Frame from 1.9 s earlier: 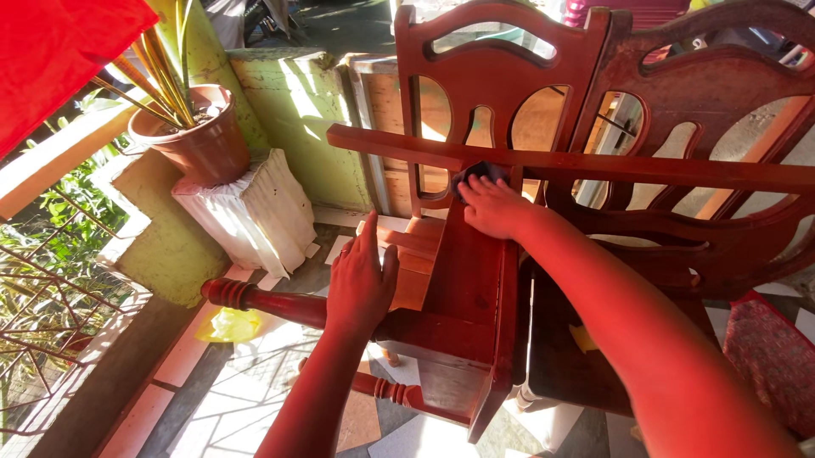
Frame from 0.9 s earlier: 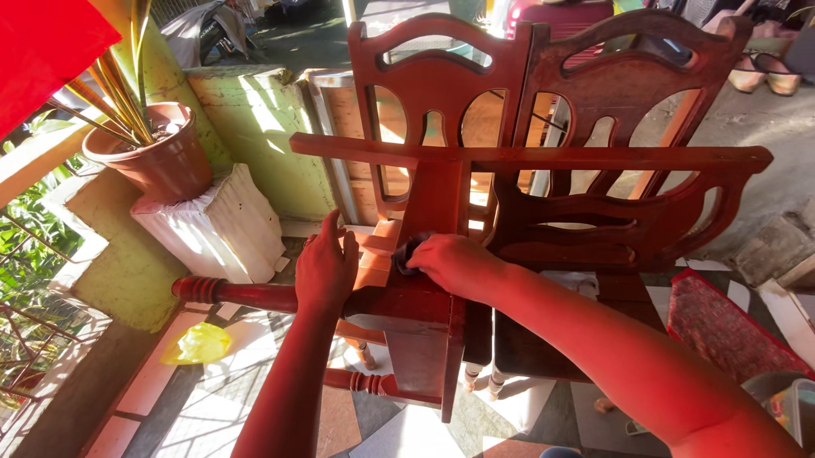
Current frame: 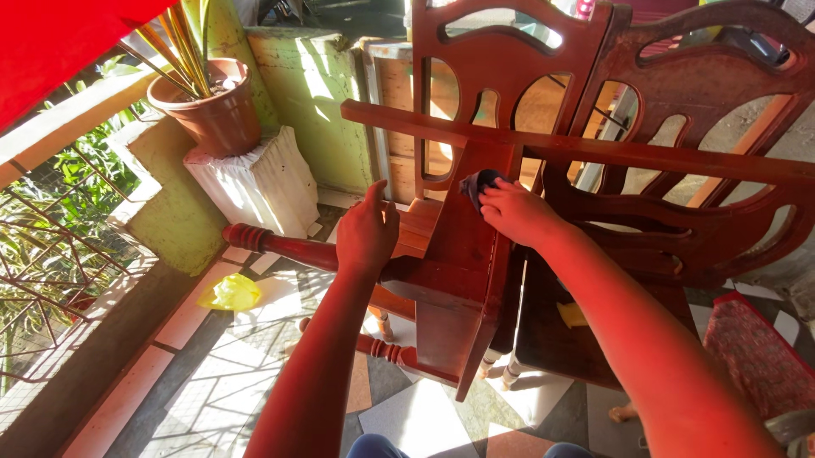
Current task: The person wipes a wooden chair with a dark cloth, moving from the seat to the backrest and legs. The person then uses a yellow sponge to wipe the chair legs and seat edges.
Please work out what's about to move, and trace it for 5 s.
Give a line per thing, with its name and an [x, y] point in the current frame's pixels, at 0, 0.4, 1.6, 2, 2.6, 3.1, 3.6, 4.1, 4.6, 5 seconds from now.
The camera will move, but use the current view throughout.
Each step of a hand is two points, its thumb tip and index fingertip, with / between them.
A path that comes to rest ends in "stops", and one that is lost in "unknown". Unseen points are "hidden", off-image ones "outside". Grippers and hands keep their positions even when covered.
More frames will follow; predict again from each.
dark cloth: [480, 188] [456, 252] [459, 212] [462, 202] [468, 177] [452, 192] [433, 214] [423, 219] [478, 267] [485, 203]
left hand: [392, 207]/[382, 182] [404, 215]/[398, 217] [398, 217]/[396, 215] [397, 214]/[396, 213] [395, 216]/[395, 210] [392, 211]/[393, 208] [389, 205]/[383, 191] [390, 207]/[384, 192] [397, 208]/[390, 197] [400, 211]/[395, 202]
right hand: [484, 211]/[477, 202] [478, 276]/[463, 265] [467, 238]/[451, 226] [460, 233]/[447, 219] [457, 192]/[454, 178] [452, 212]/[441, 195] [448, 238]/[425, 227] [442, 237]/[421, 227] [481, 289]/[481, 274] [495, 209]/[492, 203]

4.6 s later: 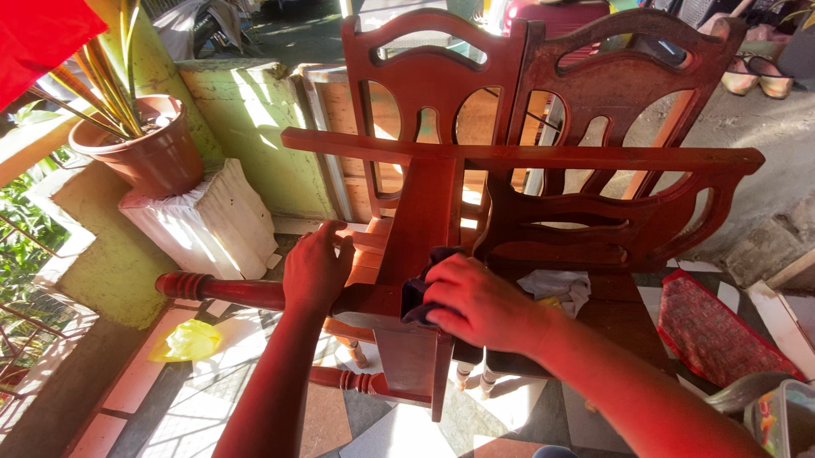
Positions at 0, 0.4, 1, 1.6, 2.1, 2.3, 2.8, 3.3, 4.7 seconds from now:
dark cloth: [430, 293] [437, 224] [443, 160] [438, 205] [434, 297] [435, 267] [416, 305] [381, 307] [425, 328]
left hand: [348, 238]/[341, 227] [352, 241]/[346, 232] [349, 241]/[344, 232] [342, 235]/[339, 225] [336, 252]/[337, 233] [333, 266]/[334, 243] [421, 334]/[395, 269] [381, 324]/[388, 278] [419, 334]/[431, 310]
right hand: [436, 314]/[435, 299] [447, 229]/[444, 224] [448, 162]/[455, 158] [441, 222]/[449, 227] [441, 292]/[442, 290] [453, 244]/[435, 238] [426, 254]/[418, 247] [431, 243]/[426, 226] [423, 257]/[414, 245]

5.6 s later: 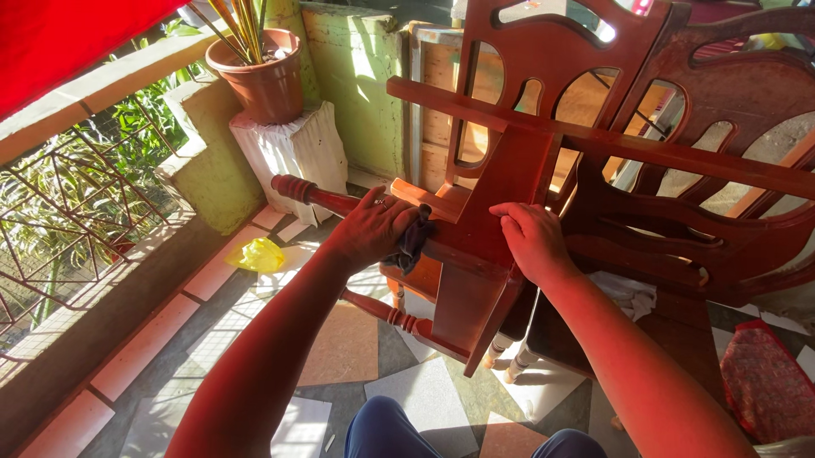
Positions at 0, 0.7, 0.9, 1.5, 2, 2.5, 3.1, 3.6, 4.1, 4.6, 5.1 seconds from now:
dark cloth: [410, 239] [427, 233] [426, 233] [411, 241] [409, 225] hidden hidden [315, 194] [346, 208] [380, 223] [304, 190]
left hand: [403, 242]/[412, 215] [424, 231]/[423, 218] [416, 227]/[419, 217] [405, 246]/[421, 223] [404, 233]/[412, 202] [432, 233]/[423, 217] [360, 199]/[359, 199] [346, 187]/[348, 197] [375, 200]/[359, 208] [371, 208]/[370, 207] [301, 164]/[315, 178]
right hand: [504, 218]/[494, 212] [449, 255]/[464, 211] [447, 260]/[461, 212] [450, 262]/[458, 213] [450, 261]/[458, 212] [454, 262]/[459, 214] [452, 263]/[458, 216] [450, 264]/[453, 215] [447, 267]/[450, 218] [380, 250]/[387, 213] [385, 248]/[390, 209]

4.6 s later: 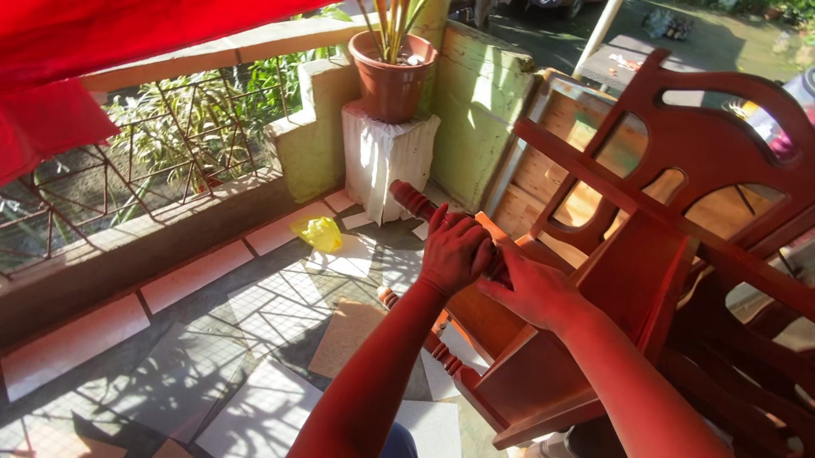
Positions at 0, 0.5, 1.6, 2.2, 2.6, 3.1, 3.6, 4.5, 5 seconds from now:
dark cloth: [486, 258] [420, 197] [435, 201] [428, 211] [410, 195] [397, 204] [413, 198] [411, 196] [409, 193]
left hand: [483, 241]/[483, 239] [429, 173]/[433, 189] [437, 181]/[431, 194] [438, 198]/[425, 208] [420, 205]/[419, 190] [380, 192]/[398, 193] [416, 176]/[414, 180] [406, 176]/[409, 172] [391, 178]/[402, 169]
right hand: [479, 287]/[495, 250] [482, 285]/[496, 247] [488, 290]/[496, 266] stops

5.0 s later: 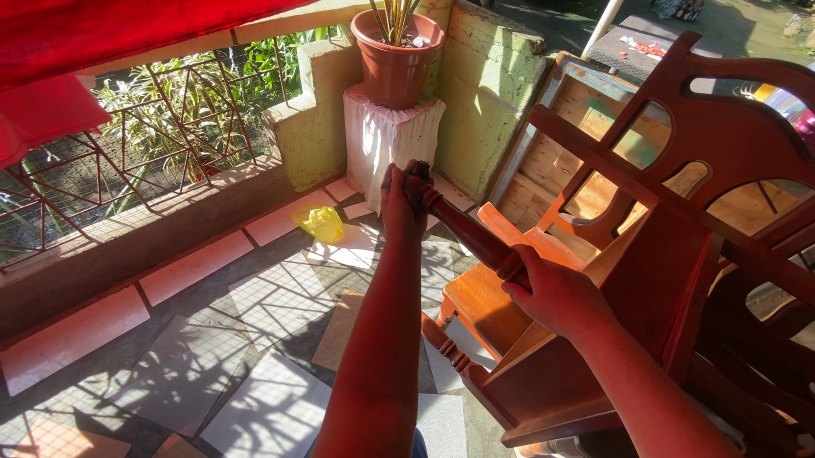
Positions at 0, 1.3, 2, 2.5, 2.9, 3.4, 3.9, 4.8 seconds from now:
dark cloth: [415, 186] [438, 216] [448, 215] [443, 220] [448, 218] [454, 240] [476, 232] [459, 226]
left hand: [396, 170]/[408, 160] [426, 218]/[454, 196] [441, 206]/[450, 195] [425, 220]/[433, 218] [439, 212]/[448, 206] [430, 248]/[444, 206] [489, 243]/[479, 206] [480, 233]/[482, 221]
right hand: [507, 289]/[515, 265] [504, 288]/[514, 267] [507, 292]/[516, 267] [505, 293]/[516, 258] [507, 292]/[518, 260] [508, 292]/[517, 267] [531, 249]/[536, 219] [555, 230]/[545, 219]

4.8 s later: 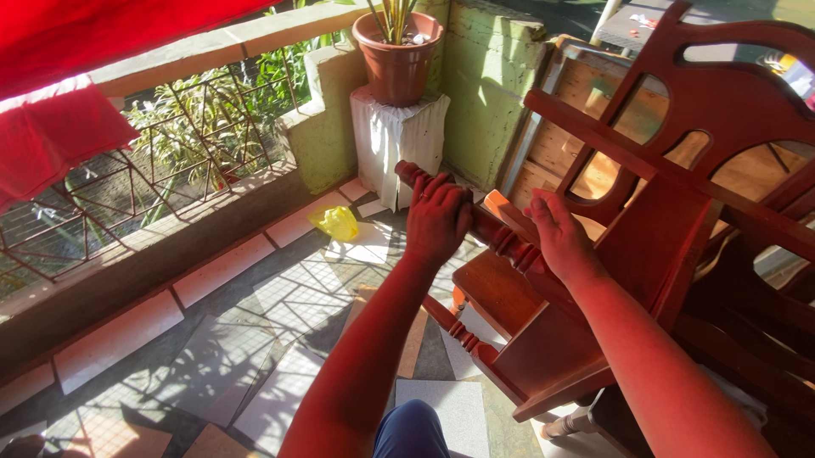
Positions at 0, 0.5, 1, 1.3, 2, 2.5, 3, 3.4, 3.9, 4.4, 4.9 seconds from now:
dark cloth: [448, 204] [485, 217] [519, 248] [528, 260] [577, 203] [521, 257] [513, 251] [516, 268] [504, 251] [509, 259] [491, 239]
left hand: [468, 209]/[470, 197] [495, 246]/[499, 224] [520, 217]/[521, 211] [542, 200]/[537, 199] [492, 199]/[489, 205] [492, 203]/[487, 211] [493, 205]/[484, 215] [494, 201]/[484, 209] [494, 196]/[485, 206] stops
right hand: [538, 202]/[531, 194] [554, 300]/[568, 245] [549, 300]/[567, 246] [543, 300]/[566, 232] [584, 198]/[607, 174] [504, 278]/[519, 242] [514, 278]/[536, 244] [500, 269]/[496, 255] [514, 250]/[520, 217] [494, 278]/[511, 234] [506, 260]/[517, 234]

